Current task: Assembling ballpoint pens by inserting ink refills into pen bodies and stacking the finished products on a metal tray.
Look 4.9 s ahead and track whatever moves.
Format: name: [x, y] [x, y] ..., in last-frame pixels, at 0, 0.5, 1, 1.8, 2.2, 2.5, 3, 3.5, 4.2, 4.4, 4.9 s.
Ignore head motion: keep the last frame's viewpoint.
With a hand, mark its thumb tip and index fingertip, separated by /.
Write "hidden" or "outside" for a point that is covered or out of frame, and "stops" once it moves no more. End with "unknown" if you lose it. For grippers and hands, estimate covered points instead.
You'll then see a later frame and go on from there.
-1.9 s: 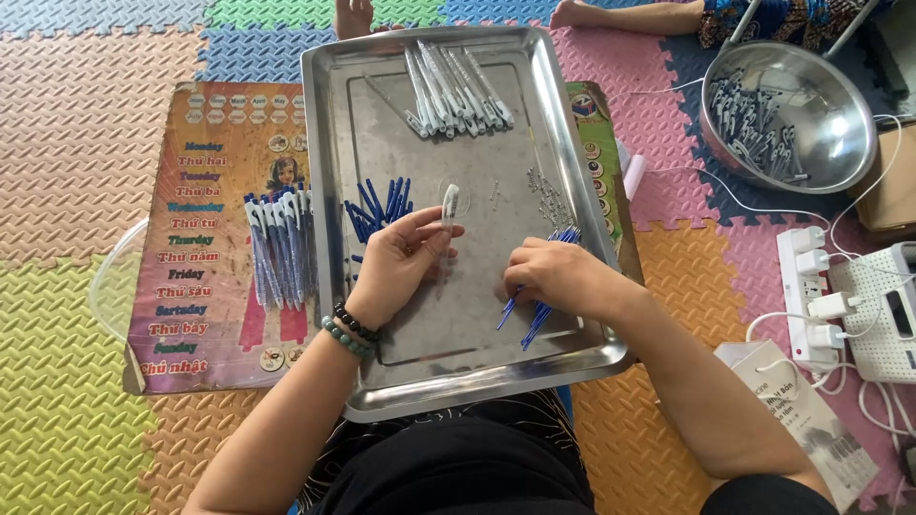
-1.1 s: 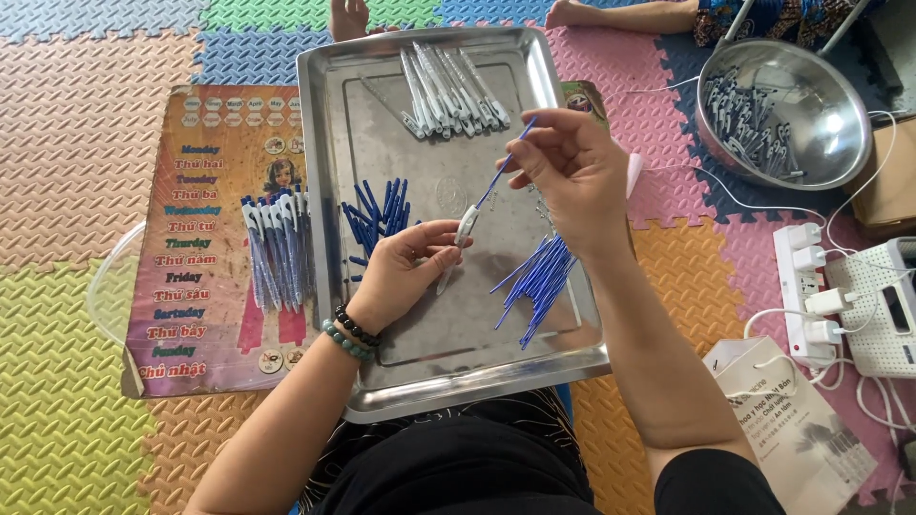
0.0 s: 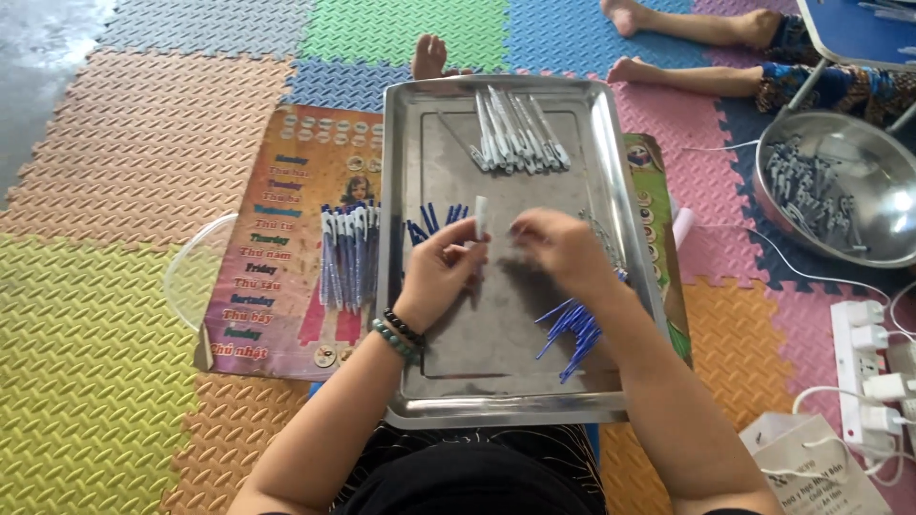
clear pen barrel with white clip: [479, 236] [510, 255] [509, 258] [502, 253] [503, 253] [503, 252] [506, 248] stops
dark blue pen plunger: [517, 242] [542, 212] [539, 209] [536, 217] [537, 216] [536, 216] [538, 214] hidden hidden hidden hidden
left hand: [484, 250]/[478, 220] [508, 275]/[511, 241] [504, 274]/[514, 241] [495, 266]/[507, 242] [497, 266]/[509, 241] [496, 266]/[508, 241] [495, 262]/[507, 239] [491, 263]/[502, 241] [491, 263]/[506, 248] [491, 266]/[506, 250] [494, 270]/[507, 249]
right hand: [514, 245]/[513, 234] [547, 206]/[555, 186] [542, 204]/[550, 186] [542, 200]/[545, 197] [545, 203]/[544, 195] [545, 201]/[542, 197] [547, 206]/[538, 206] [537, 216]/[532, 227] [540, 226]/[533, 226] [541, 231]/[534, 229] [539, 223]/[539, 238]

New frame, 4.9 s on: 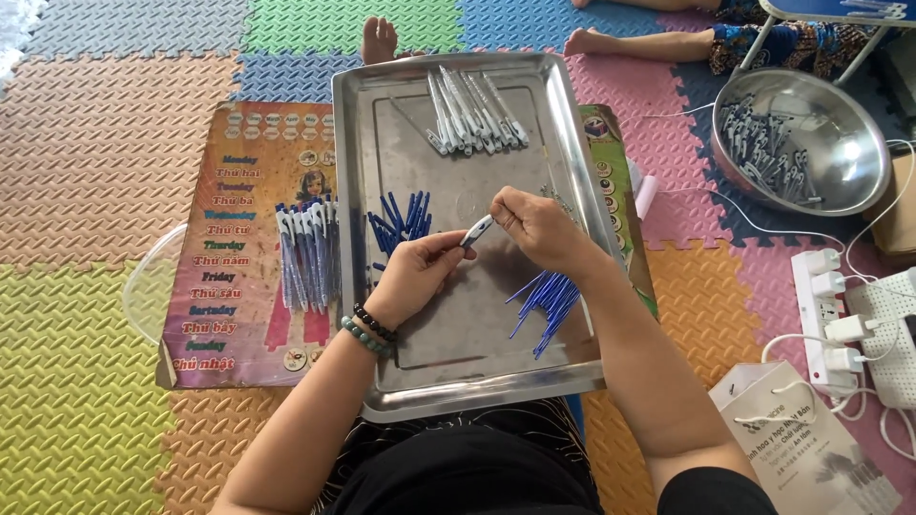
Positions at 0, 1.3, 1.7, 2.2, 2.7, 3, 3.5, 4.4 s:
clear pen barrel with white clip: [471, 236] [474, 238] [343, 211] [323, 239] [319, 244] [323, 251] hidden hidden
clear pen barrel with white clip: [416, 127] [416, 127] [416, 127] [416, 127] [416, 127] [416, 127] [434, 171] [462, 244]
thin blue ink refill: hidden hidden hidden [519, 292] [505, 241] [508, 224] [513, 197] hidden
left hand: [456, 258]/[468, 236] [459, 257]/[472, 236] [334, 222]/[332, 202] [319, 245]/[317, 227] [322, 245]/[307, 225] [325, 240]/[302, 214] [405, 144]/[423, 125] [463, 245]/[464, 227]
right hand: [495, 207]/[497, 222] [492, 194]/[513, 235] [502, 239]/[507, 236] [532, 293]/[526, 292] [512, 250]/[501, 235] [520, 237]/[496, 204] [511, 217]/[508, 166] [513, 223]/[521, 219]

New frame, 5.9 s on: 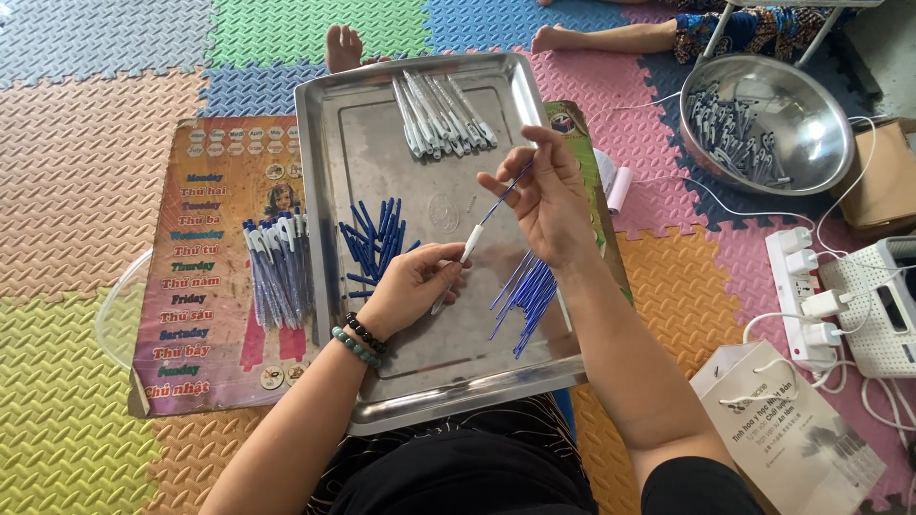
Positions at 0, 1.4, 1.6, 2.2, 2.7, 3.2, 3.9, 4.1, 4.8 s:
clear pen barrel with white clip: [461, 260] [442, 238] [442, 238] [442, 238] [442, 235] [441, 235] [281, 244] [280, 260] hidden
dark blue pen plunger: hidden [470, 184] [470, 185] [465, 204] [463, 211] hidden hidden hidden hidden
left hand: [457, 269]/[467, 247] [433, 257]/[439, 226] [432, 257]/[439, 225] [429, 254]/[439, 226] [426, 254]/[438, 228] [427, 253]/[438, 229] [288, 246]/[269, 221] [292, 264]/[268, 240] [411, 145]/[424, 120]
right hand: [550, 146]/[531, 130] [472, 184]/[480, 156] [471, 186]/[478, 156] [476, 189]/[477, 183] [467, 207]/[464, 202] [461, 210]/[465, 216] [479, 212]/[473, 207] [476, 211]/[481, 212] [490, 192]/[483, 185]

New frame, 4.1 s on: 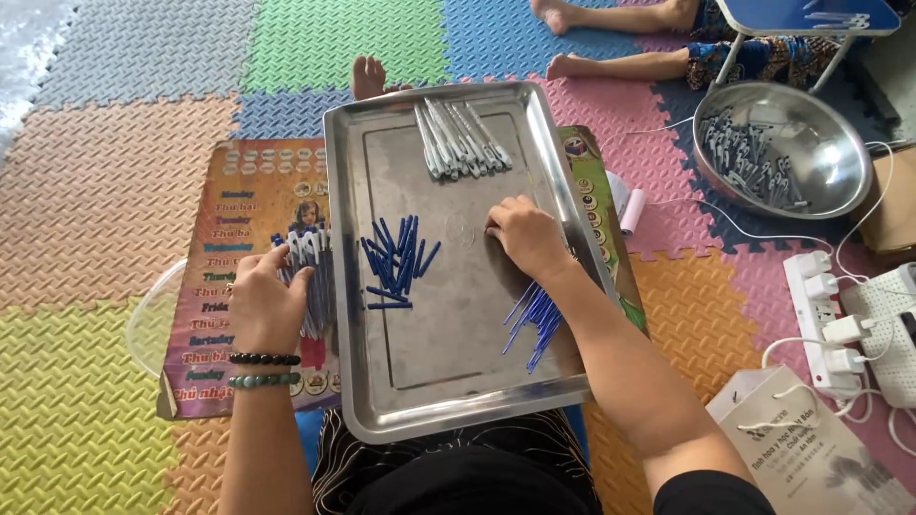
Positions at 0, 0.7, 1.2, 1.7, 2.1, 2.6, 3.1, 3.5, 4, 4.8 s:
clear pen barrel with white clip: hidden [423, 128] [445, 168] [455, 273] [441, 270] [446, 278] [458, 286] [457, 285] [379, 244] [449, 280]
thin blue ink refill: hidden hidden hidden hidden hidden [498, 233] [498, 205] [483, 215] hidden hidden
dark blue pen plunger: hidden hidden hidden hidden hidden hidden [425, 257] [425, 257] [425, 257] [479, 212]
left hand: [307, 272]/[285, 250] [425, 161]/[437, 137] [447, 175]/[443, 161] [454, 257]/[465, 242] [439, 252]/[453, 235] [443, 258]/[460, 246] [458, 268]/[472, 255] [457, 267]/[470, 256] [357, 227]/[372, 204] [447, 266]/[461, 248]
right hand: [486, 225]/[491, 226] [500, 207]/[493, 200] [500, 186]/[507, 176] [467, 227]/[472, 220] [515, 306]/[502, 296] [481, 214]/[486, 207] [514, 183]/[530, 156] [486, 204]/[496, 179] [439, 256]/[427, 239] [479, 205]/[488, 184]

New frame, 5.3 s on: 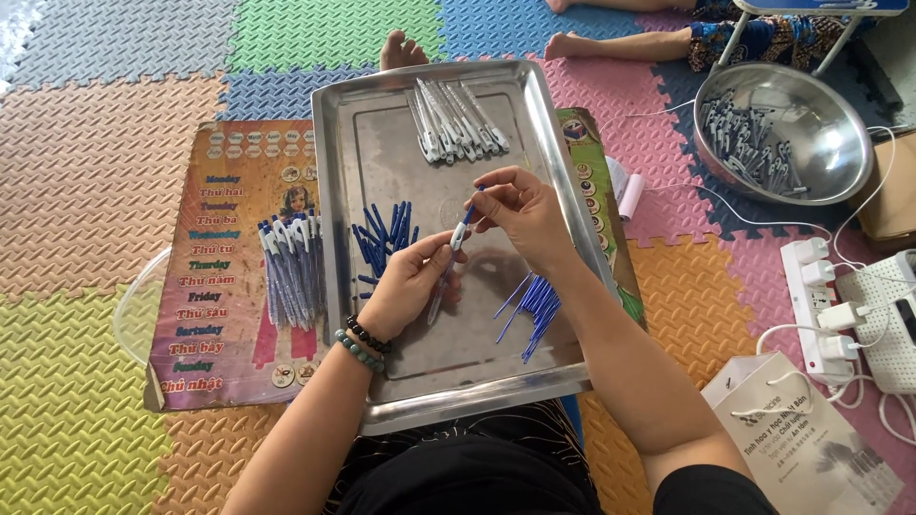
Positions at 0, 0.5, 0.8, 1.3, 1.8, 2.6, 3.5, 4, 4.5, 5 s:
clear pen barrel with white clip: [448, 265] [448, 246] [448, 242] [449, 244] [448, 248] [307, 228] hidden hidden hidden hidden
clear pen barrel with white clip: hidden hidden hidden hidden hidden hidden [413, 129] [457, 257] stops
left hand: [446, 250]/[461, 233] [438, 244]/[453, 231] [437, 240]/[453, 228] [439, 243]/[453, 230] [440, 243]/[457, 231] [324, 226]/[302, 202] [430, 148]/[439, 145] [461, 230]/[462, 215] [457, 238]/[464, 222] [459, 241]/[469, 227]
right hand: [475, 194]/[480, 182] [471, 208]/[468, 198] [466, 214]/[459, 213] [464, 218]/[468, 226] [464, 215]/[467, 224] [521, 314]/[516, 307] [522, 200]/[528, 197] [513, 194]/[510, 185] [487, 230]/[476, 196] [473, 215]/[476, 197]

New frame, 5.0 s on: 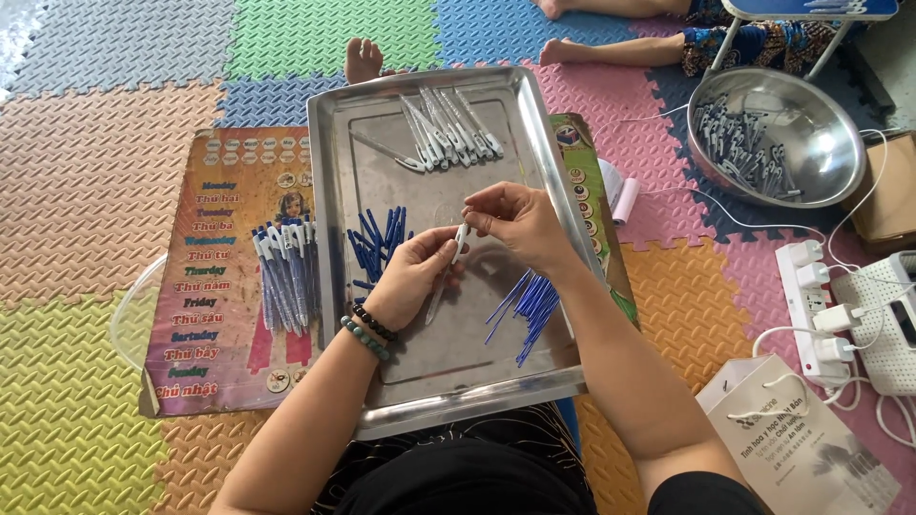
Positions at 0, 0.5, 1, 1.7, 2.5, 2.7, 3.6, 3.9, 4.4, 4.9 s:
clear pen barrel with white clip: [449, 265] [441, 259] [430, 257] [447, 259] [410, 245] [415, 246] [449, 263] [449, 264] [443, 258] [451, 266]
left hand: [453, 245]/[462, 231] [443, 233]/[451, 209] [428, 228]/[438, 207] [446, 240]/[460, 223] [392, 218]/[406, 184] [398, 219]/[413, 189] [450, 241]/[461, 220] [449, 245]/[460, 223] [441, 238]/[454, 218] [451, 247]/[464, 229]
right hand: [466, 219]/[469, 201] [493, 273]/[485, 265] [480, 263]/[478, 252] [485, 187]/[492, 169] [405, 294]/[420, 288] [419, 280]/[429, 284] [489, 183]/[497, 171] [480, 196]/[486, 174] [473, 212]/[474, 204] [474, 211]/[482, 193]

